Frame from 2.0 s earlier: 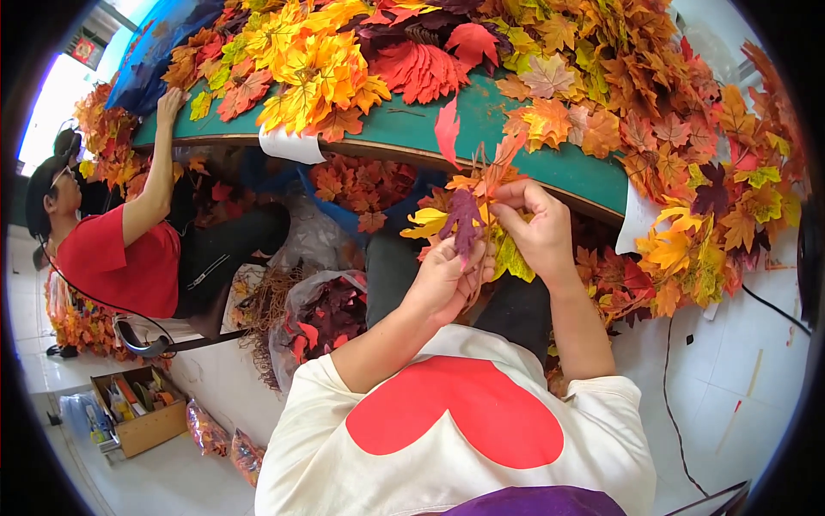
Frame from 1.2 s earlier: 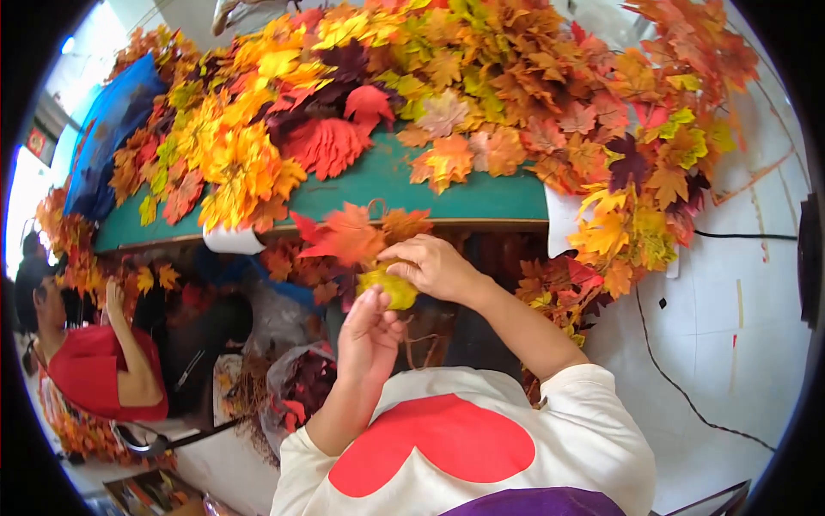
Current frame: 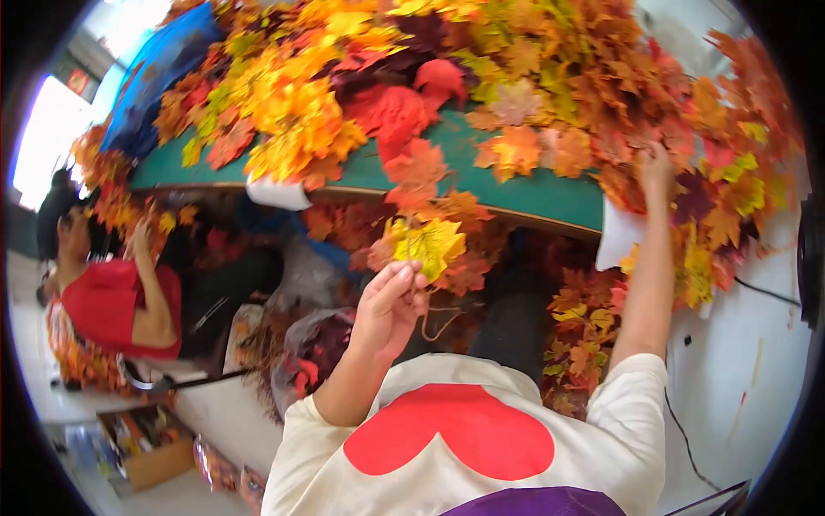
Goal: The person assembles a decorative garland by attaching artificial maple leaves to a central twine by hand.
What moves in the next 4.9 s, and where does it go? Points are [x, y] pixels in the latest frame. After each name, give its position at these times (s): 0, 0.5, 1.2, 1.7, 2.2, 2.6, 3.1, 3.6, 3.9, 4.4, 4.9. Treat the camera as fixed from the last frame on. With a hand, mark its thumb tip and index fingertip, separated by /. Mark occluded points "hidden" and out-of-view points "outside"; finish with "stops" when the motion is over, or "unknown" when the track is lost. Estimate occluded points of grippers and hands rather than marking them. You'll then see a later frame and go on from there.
maple leaf garland on twine: [425, 232] [406, 242] [347, 261] [322, 267] [321, 273] [323, 274] [334, 275] [378, 252] [383, 248] [416, 253] [405, 262]
salmon and orange leaf sprig: hidden hidden hidden hidden hidden hidden [654, 131] [661, 88] [497, 167] [485, 238] [488, 266]
left hand: [402, 270]/[410, 263] [342, 277]/[355, 271] [279, 298]/[288, 292] [244, 309]/[250, 303] [244, 312]/[252, 310] [244, 320]/[254, 320] [252, 321]/[261, 316] [306, 280]/[318, 275] [365, 264]/[382, 258] [462, 254]/[468, 256] [464, 260]/[463, 262]
right hand: [644, 149]/[649, 142] [644, 147]/[649, 141] [646, 148]/[649, 146] [646, 143]/[649, 139] [647, 144]/[650, 140] [646, 144]/[649, 142] [647, 141]/[651, 140] [676, 118]/[672, 116] [553, 195]/[551, 190] [485, 282]/[485, 272] [481, 287]/[489, 281]

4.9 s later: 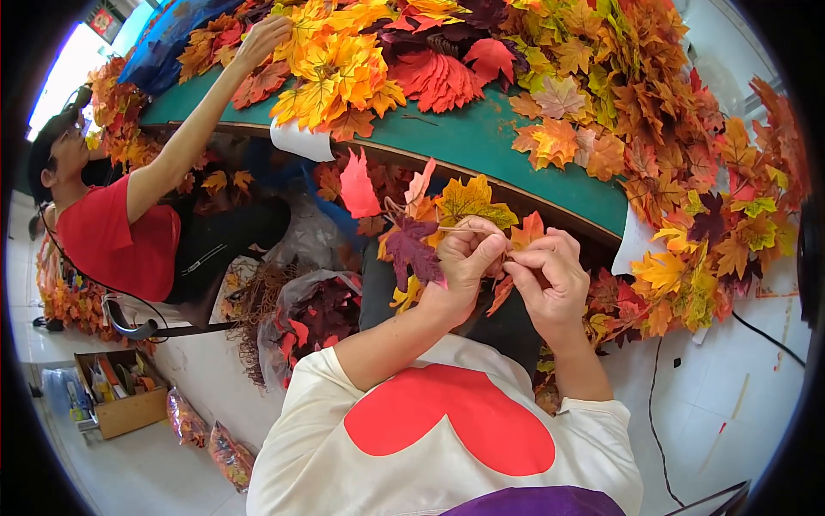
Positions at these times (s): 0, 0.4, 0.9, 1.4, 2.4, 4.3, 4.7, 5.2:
maple leaf garland on twine: [438, 226] [425, 233] [416, 245] [422, 243] [451, 250] [458, 257] [464, 230] [444, 219]
salmon and orange leaf sprig: [522, 245] [523, 243] [541, 231] [541, 211] [444, 207] [424, 195] [435, 182] [432, 184]
left hand: [499, 234]/[496, 236] [503, 242]/[499, 241] [499, 257]/[504, 244] [498, 236]/[503, 224] [483, 253]/[490, 247] [442, 227]/[456, 228] [431, 205]/[445, 203] [433, 209]/[448, 207]
right hand: [511, 265]/[521, 259] [509, 263]/[519, 258] [516, 255]/[522, 248] [522, 230]/[527, 227] [489, 211]/[492, 197] [443, 201]/[447, 163] [559, 161]/[560, 151] [512, 37]/[513, 36]

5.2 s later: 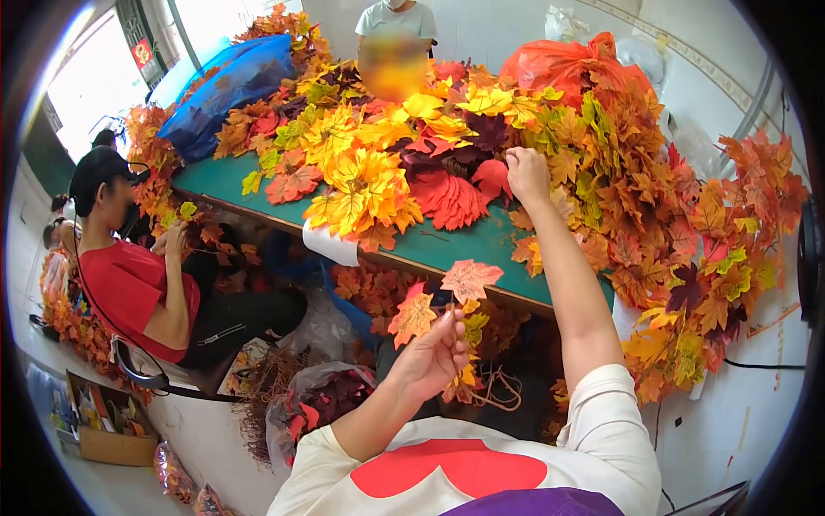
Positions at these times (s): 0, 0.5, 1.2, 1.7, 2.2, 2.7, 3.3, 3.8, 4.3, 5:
maple leaf garland on twine: [454, 322] [449, 319] [464, 315] [464, 327] [465, 328] [464, 326] [464, 323] [464, 328] [465, 330] [487, 343]
salmon and orange leaf sprig: [445, 294] [437, 292] [464, 304] [469, 320] [471, 324] [475, 325] [473, 320] [476, 324] [479, 326] [477, 312]
red and purple leaf sprig: [492, 178] [495, 172] [516, 356] [513, 364] [513, 367] [510, 377] [510, 374] [507, 375] [510, 389] [526, 344]
left hand: [445, 315]/[457, 313] [438, 312]/[449, 312] [479, 318]/[481, 321] [491, 338]/[489, 340] [493, 343]/[487, 344] [494, 344]/[492, 342] [491, 347]/[493, 335] [493, 356]/[495, 339] [493, 363]/[493, 347] [481, 356]/[485, 351]
right hand: [510, 154]/[510, 153] [506, 148]/[506, 151] [510, 361]/[516, 358] [505, 349]/[517, 348] [506, 350]/[517, 350] [505, 349]/[511, 347] [505, 345]/[510, 343] [505, 345]/[510, 345] [504, 345]/[508, 347] [502, 307]/[499, 307]

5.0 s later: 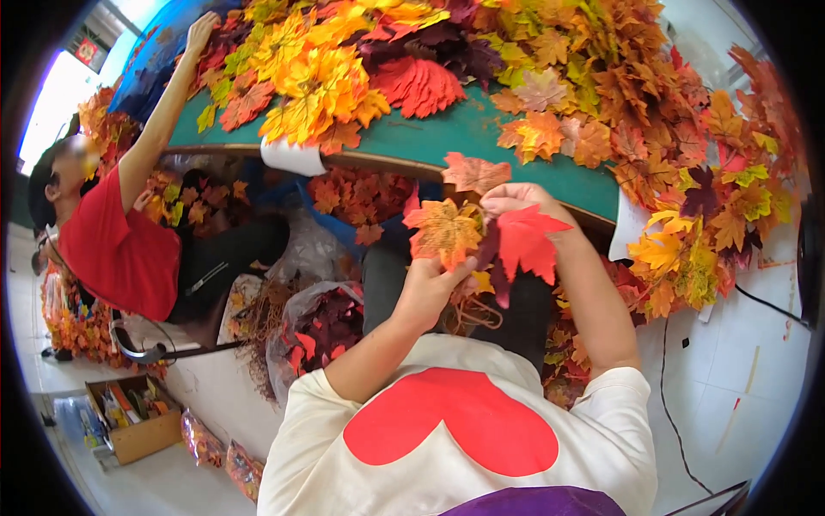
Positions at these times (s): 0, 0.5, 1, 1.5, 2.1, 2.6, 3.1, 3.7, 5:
maple leaf garland on twine: [474, 245] [433, 240] [455, 244] [465, 230] [459, 235] [461, 241] [461, 243] [468, 242] [477, 241]
salmon and orange leaf sprig: [459, 209] [443, 185] [457, 184] [453, 160] [455, 145] [459, 148] [463, 150] [496, 163] hidden
red and purple leaf sprig: [520, 245] [413, 227] [417, 206] [424, 192] [441, 187] [435, 202] [439, 205] [470, 216] [479, 203]
pale pink and tan leaf sprig: [540, 90] [540, 90] [540, 90] [547, 52] [488, 226] [482, 269] [481, 274] [489, 284] [496, 269]
left hand: [468, 261]/[472, 255] [432, 255]/[432, 247] [432, 238]/[438, 236] [440, 223]/[447, 218] [448, 212]/[454, 209] [445, 221]/[456, 215] [448, 223]/[459, 219] [464, 241]/[469, 237] [450, 230]/[469, 224]
right hand: [487, 202]/[484, 202] [433, 232]/[430, 212] [540, 113]/[547, 104] [565, 74]/[569, 80] [486, 255]/[483, 246] [477, 243]/[482, 237] [475, 244]/[480, 238] [488, 253]/[486, 242] [492, 230]/[484, 227]

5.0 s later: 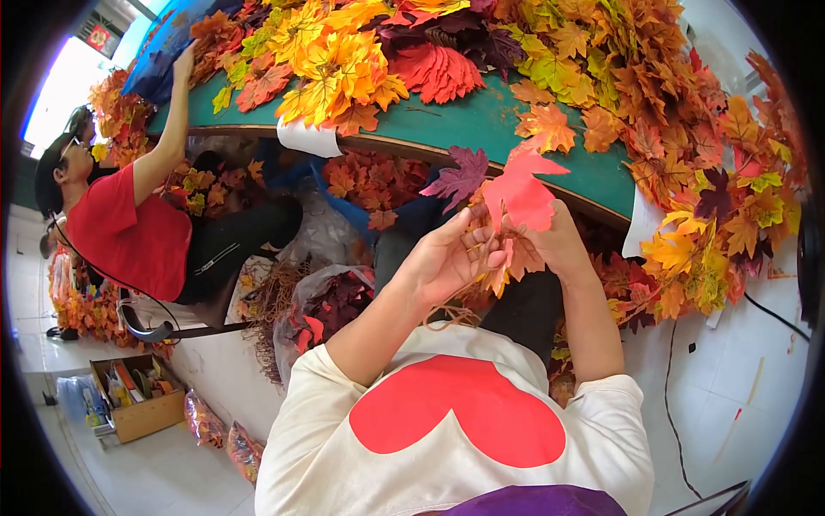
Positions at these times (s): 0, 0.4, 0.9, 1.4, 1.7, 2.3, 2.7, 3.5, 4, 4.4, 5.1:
maple leaf garland on twine: [496, 226] [499, 215] [509, 204] [478, 208] [493, 200] [486, 199] [493, 203] [476, 202] [477, 201] [479, 200] [489, 211]
red and purple leaf sprig: [500, 188] [512, 174] [539, 161] [491, 177] [510, 176] [510, 179] [517, 193] [510, 188] [508, 190] [513, 189] [519, 183]
pale pink and tan leaf sprig: [513, 255] [512, 242] [503, 226] [467, 215] [479, 205] [472, 208] [470, 200] [463, 195] [462, 196] [466, 195] [483, 206]
coral and orange leaf sprig: hidden hidden hidden [653, 142] [653, 142] [665, 136] [662, 165] [509, 276] [508, 278] [509, 274] [516, 283]
left hand: [470, 213]/[488, 209] [484, 256]/[490, 226] [459, 249]/[482, 245] [456, 226]/[462, 226] [476, 216]/[485, 212] [465, 222]/[473, 217] [474, 215]/[482, 210] [493, 232]/[498, 228] [493, 233]/[499, 229] [498, 235]/[503, 226] [501, 258]/[511, 237]
right hand: [512, 216]/[503, 212] [519, 201]/[516, 199] [533, 189]/[528, 186] [492, 217]/[486, 206] [668, 167]/[672, 169] [675, 149]/[675, 153] [662, 164]/[669, 172] [507, 251]/[519, 245] [507, 248]/[519, 244] [512, 241]/[526, 235] [518, 244]/[529, 233]

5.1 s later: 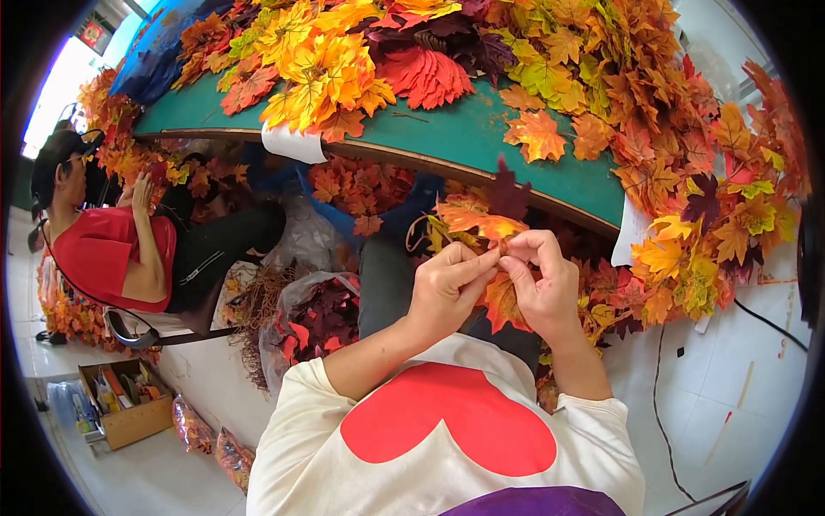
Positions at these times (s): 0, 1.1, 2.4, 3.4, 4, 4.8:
maple leaf garland on twine: [477, 222] [453, 242] [427, 201] [442, 197] [455, 186] [457, 206]
red and purple leaf sprig: [508, 193] [479, 263] [462, 234] [478, 241] hidden hidden
coral and orange leaf sprig: [504, 299] [421, 202] [395, 153] [417, 137] [457, 151] [431, 189]
yellow leaf sprig: hidden [325, 73] outside [547, 66] [506, 274] [499, 287]
left hand: [489, 270]/[499, 248] [428, 214]/[437, 211] [419, 219]/[423, 217] [434, 216]/[439, 212] [464, 221]/[468, 220] [462, 232]/[469, 229]
right hand: [506, 256]/[517, 245] [436, 189]/[435, 182] outside [552, 25]/[545, 17] [487, 235]/[486, 210] [488, 253]/[488, 215]

